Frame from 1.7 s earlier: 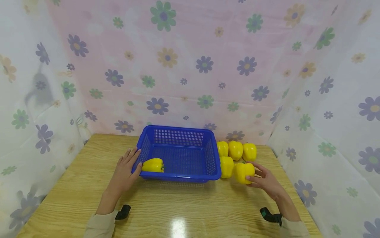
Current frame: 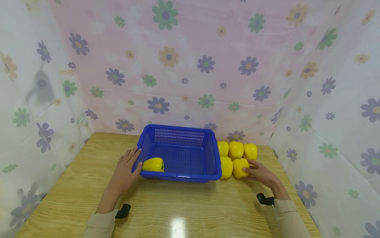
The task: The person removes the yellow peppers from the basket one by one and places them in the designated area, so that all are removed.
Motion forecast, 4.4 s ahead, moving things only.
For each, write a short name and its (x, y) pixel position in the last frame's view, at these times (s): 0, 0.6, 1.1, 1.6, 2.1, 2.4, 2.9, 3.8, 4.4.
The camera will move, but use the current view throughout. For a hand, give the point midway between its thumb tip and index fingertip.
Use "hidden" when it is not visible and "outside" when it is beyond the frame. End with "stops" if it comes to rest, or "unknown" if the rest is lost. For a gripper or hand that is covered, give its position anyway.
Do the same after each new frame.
right hand: (248, 165) (249, 166) (249, 167) (253, 163) (236, 155) (211, 150) (179, 153) (163, 160) (159, 158)

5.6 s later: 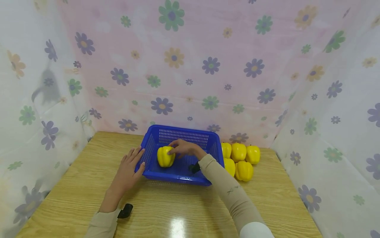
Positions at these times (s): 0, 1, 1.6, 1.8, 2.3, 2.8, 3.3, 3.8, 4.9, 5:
yellow bell pepper: (166, 157) (165, 157) (168, 156) (169, 157) (171, 159) (173, 156) (174, 154) (178, 152) (187, 156) (187, 156)
right hand: (170, 151) (167, 152) (169, 153) (170, 153) (173, 154) (174, 151) (176, 148) (179, 147) (191, 148) (192, 149)

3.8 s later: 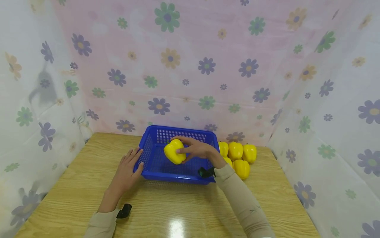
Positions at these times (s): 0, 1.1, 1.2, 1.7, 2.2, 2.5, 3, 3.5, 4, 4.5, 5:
yellow bell pepper: (175, 151) (184, 155) (185, 155) (188, 160) (198, 161) (204, 163) (222, 165) (243, 169) (260, 171) (264, 172) (260, 173)
right hand: (176, 147) (188, 147) (189, 148) (193, 152) (204, 154) (211, 156) (231, 159) (253, 164) (270, 166) (272, 167) (269, 168)

